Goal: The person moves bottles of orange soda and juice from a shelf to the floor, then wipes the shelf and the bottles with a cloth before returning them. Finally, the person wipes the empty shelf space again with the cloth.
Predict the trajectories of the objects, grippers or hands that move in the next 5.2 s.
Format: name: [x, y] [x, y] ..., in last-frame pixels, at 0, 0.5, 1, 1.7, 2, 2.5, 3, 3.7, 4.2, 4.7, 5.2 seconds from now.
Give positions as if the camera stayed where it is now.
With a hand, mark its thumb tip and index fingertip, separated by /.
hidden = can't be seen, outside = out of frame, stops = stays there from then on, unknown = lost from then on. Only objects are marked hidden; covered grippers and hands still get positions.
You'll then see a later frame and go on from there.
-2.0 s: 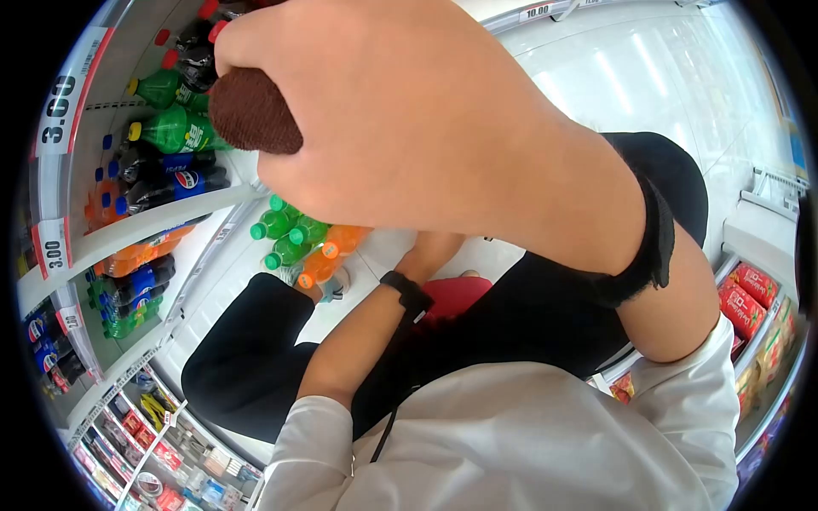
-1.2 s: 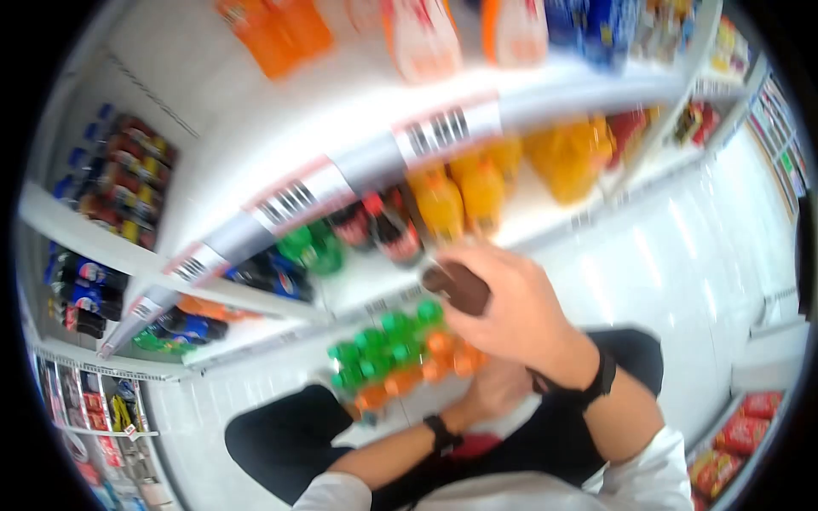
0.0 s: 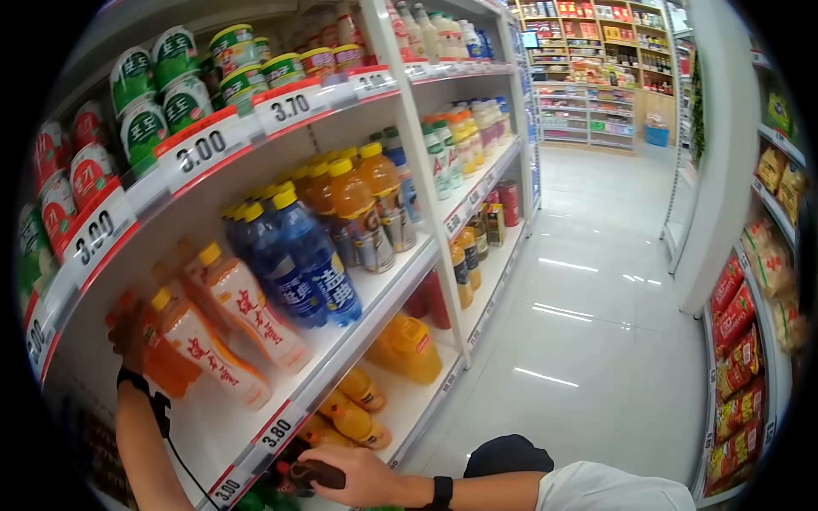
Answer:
brown cloth: [317, 475] [314, 467] [305, 475] [303, 480] [302, 498] outside outside outside outside stops
orange soda bottle: [160, 358] [159, 362] [147, 367] [158, 457] outside outside outside outside outside outside outside
orange soda bottle: [179, 353] [179, 353] [177, 358] [172, 451] outside outside outside outside outside outside outside
left hand: [137, 298]/[128, 306] [134, 307]/[125, 309] [126, 312]/[124, 314] [92, 425]/[91, 418] unknown
right hand: [316, 481]/[302, 454] [312, 473]/[301, 447] [301, 483]/[287, 455] [294, 487]/[283, 467] [286, 486]/[277, 466] outside outside outside outside stops

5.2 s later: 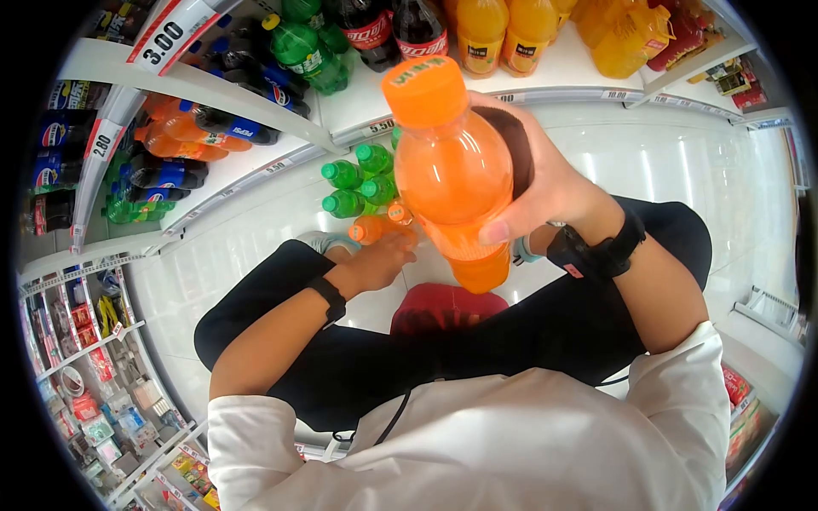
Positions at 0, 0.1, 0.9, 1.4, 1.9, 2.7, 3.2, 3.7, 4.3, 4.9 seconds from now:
brown cloth: [514, 143] [511, 144] [498, 136] [474, 117] [452, 122] [463, 240] [444, 252] [439, 218] [439, 231] [299, 142]
orange soda bottle: [458, 185] [457, 185] [451, 176] [436, 188] [426, 184] [430, 257] [432, 253] [420, 234] [426, 232] [438, 238]
left hand: [396, 263]/[411, 257] [400, 260]/[413, 255] [413, 279]/[428, 244] [462, 283]/[462, 226] [459, 258]/[448, 225] [404, 263]/[400, 217] [221, 208]/[223, 191] [238, 213]/[239, 202] [257, 215]/[252, 206] [351, 205]/[310, 114]
right hand: [486, 235]/[424, 114] [484, 237]/[423, 115] [472, 225]/[413, 111] [435, 167]/[414, 82] [407, 185]/[404, 81] [456, 263]/[422, 240] [448, 261]/[433, 252] [436, 236]/[421, 233] [442, 238]/[441, 235] [276, 114]/[309, 53]

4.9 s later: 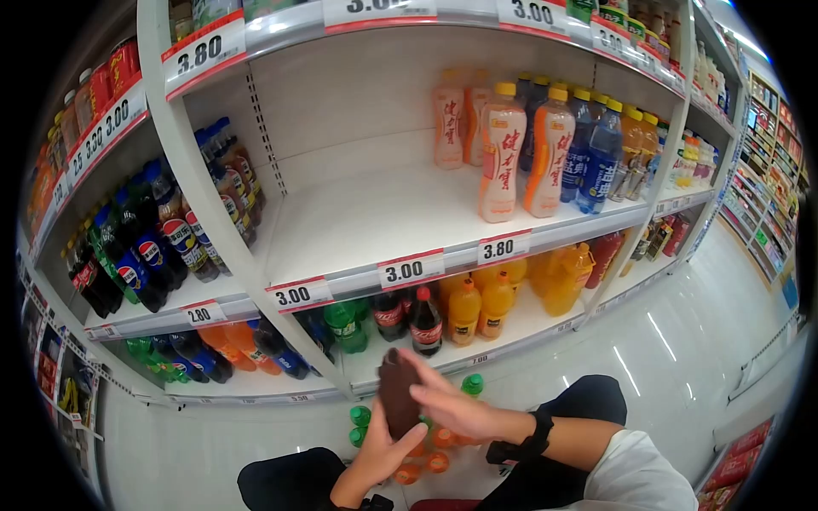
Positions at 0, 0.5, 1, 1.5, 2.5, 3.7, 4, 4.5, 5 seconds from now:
brown cloth: [399, 393] [302, 280] [457, 219] [449, 225] [437, 231] [405, 205] [324, 220] [512, 304] [513, 309]
left hand: [419, 421]/[395, 380] [300, 259]/[316, 255] [460, 213]/[455, 196] [440, 233]/[440, 219] [448, 214]/[437, 195] [418, 197]/[400, 190] [336, 197]/[332, 196] [547, 211]/[515, 198] [532, 147]/[506, 139]
right hand: [412, 384]/[400, 353] [429, 376]/[427, 357] [431, 396]/[437, 395] [431, 400]/[434, 397] [445, 396]/[447, 394] [440, 383]/[446, 385] [456, 365]/[455, 366] [531, 287]/[504, 264] [531, 285]/[509, 278]

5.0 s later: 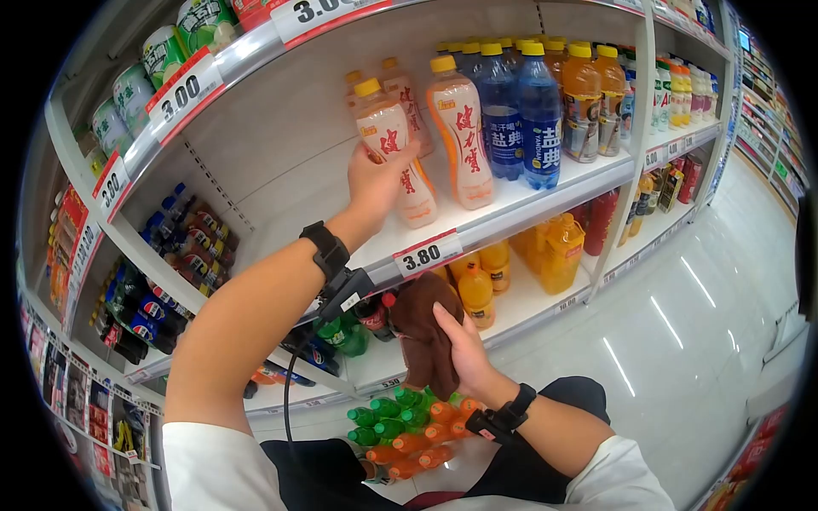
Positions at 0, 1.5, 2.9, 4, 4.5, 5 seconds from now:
brown cloth: [426, 328] [389, 390] [403, 388] [479, 354] [505, 352] [509, 362]
yellow-capped juice bottle with white label: [395, 153] [383, 410] [421, 442] [455, 382] [487, 368] [495, 376]
left hand: [419, 141]/[398, 137] [391, 420]/[384, 391] [419, 457]/[428, 421] [418, 450]/[408, 427] [424, 457]/[419, 439] [423, 455]/[419, 438]
right hand: [439, 302]/[425, 292] [388, 400]/[378, 376] [407, 385]/[394, 372] [463, 359]/[458, 333] [490, 352]/[492, 334] [499, 366]/[499, 349]

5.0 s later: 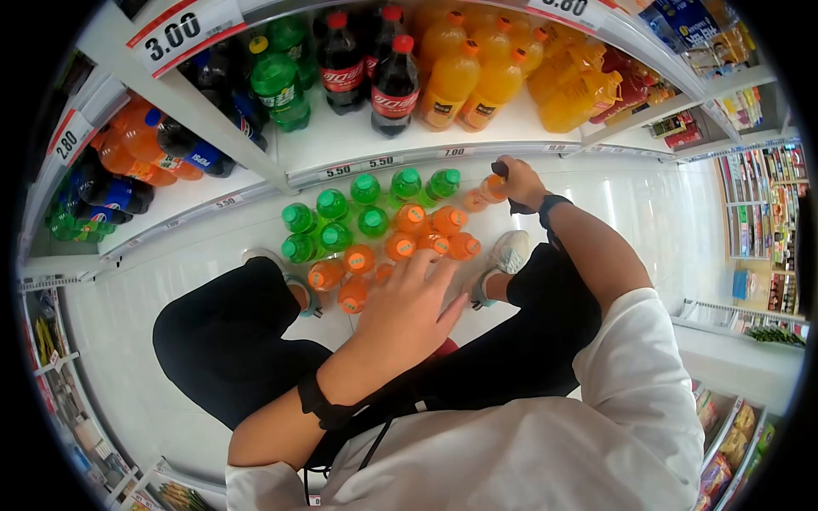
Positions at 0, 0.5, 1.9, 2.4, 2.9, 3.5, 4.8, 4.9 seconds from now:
brown cloth: [509, 183] [520, 164] [592, 186] [485, 173] [425, 145] [480, 172] [490, 128] [491, 126]
yellow-capped juice bottle with white label: outside outside [485, 237] [417, 223] [394, 219] [439, 197] [449, 182] [448, 182]
left hand: [458, 298]/[453, 268] [548, 231]/[554, 207] [564, 293]/[538, 211] [466, 224]/[441, 182] [426, 210]/[401, 171] [427, 209]/[403, 155] [449, 226]/[410, 141] [449, 226]/[408, 141]
right hand: [498, 183]/[499, 162] [519, 166]/[516, 151] [601, 119]/[553, 90] [488, 152]/[471, 104] [411, 218]/[405, 142] [443, 158]/[451, 114] [505, 122]/[458, 105] [502, 123]/[463, 101]

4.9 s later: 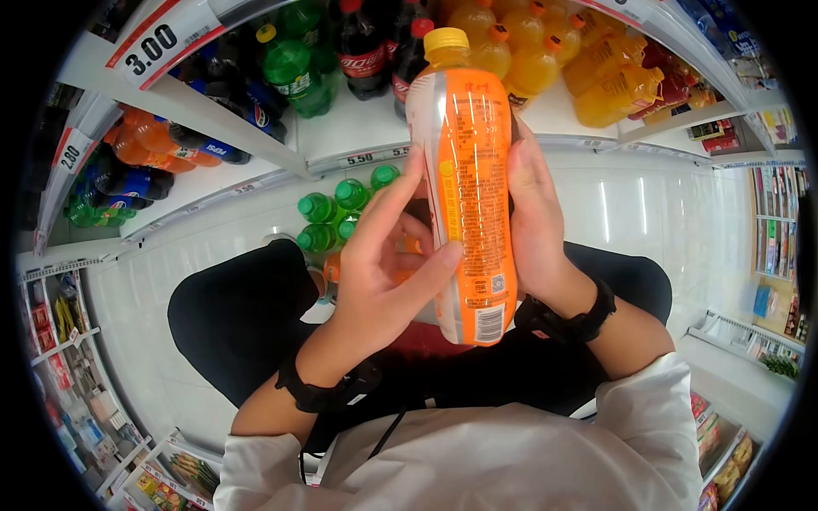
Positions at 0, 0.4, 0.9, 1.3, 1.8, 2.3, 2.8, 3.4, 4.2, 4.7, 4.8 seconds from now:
brown cloth: [515, 134] [514, 136] [515, 147] [503, 175] [525, 158] [639, 255] [638, 168] [576, 182] [652, 138] [655, 126] [660, 125]
yellow-capped juice bottle with white label: [465, 192] [458, 193] [452, 188] [434, 178] [439, 228] [541, 291] [598, 181] [553, 186] stops
left hand: [457, 252]/[416, 150] [458, 250]/[417, 150] [460, 253]/[409, 158] [469, 262]/[401, 156] [488, 286]/[446, 196] [509, 342]/[526, 268] [512, 348]/[528, 325] [504, 326]/[514, 310] unknown
right hand: [527, 134]/[483, 101] [524, 136]/[486, 102] [505, 156]/[488, 108] [455, 215]/[494, 112] [475, 184]/[491, 109] [610, 292]/[615, 245] [623, 163]/[626, 142] [568, 177]/[571, 160] [644, 115]/[647, 86] [675, 106]/[663, 92] [679, 104]/[667, 91]

